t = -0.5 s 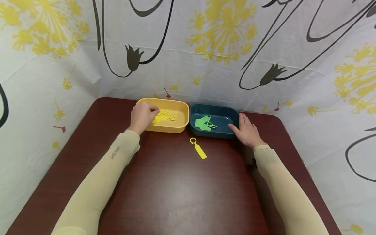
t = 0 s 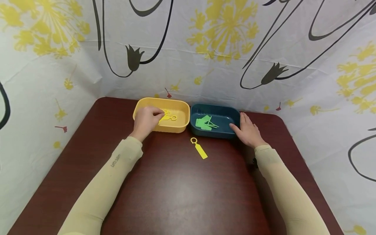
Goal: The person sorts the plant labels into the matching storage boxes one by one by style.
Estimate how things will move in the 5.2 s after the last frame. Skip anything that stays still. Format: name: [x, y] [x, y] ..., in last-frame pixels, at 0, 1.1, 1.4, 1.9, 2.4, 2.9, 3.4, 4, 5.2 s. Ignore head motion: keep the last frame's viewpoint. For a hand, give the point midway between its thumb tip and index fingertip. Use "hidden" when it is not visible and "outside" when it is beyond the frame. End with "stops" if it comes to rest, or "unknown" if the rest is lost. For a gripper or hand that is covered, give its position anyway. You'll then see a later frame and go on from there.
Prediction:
left hand: [168, 114] [197, 143] [202, 147] [202, 149] [202, 149] [201, 149] [201, 148] [203, 145] [203, 149]

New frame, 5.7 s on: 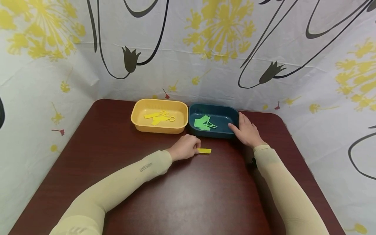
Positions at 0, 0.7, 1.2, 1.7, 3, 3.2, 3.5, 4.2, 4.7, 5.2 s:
yellow plant label with ring: [201, 151] [195, 131] [181, 118] [174, 115] [163, 118] [162, 119] stops
left hand: [203, 152] [195, 131] [183, 120] [175, 115] [165, 115] [160, 116] [159, 116] [159, 118] [160, 118] [168, 115]

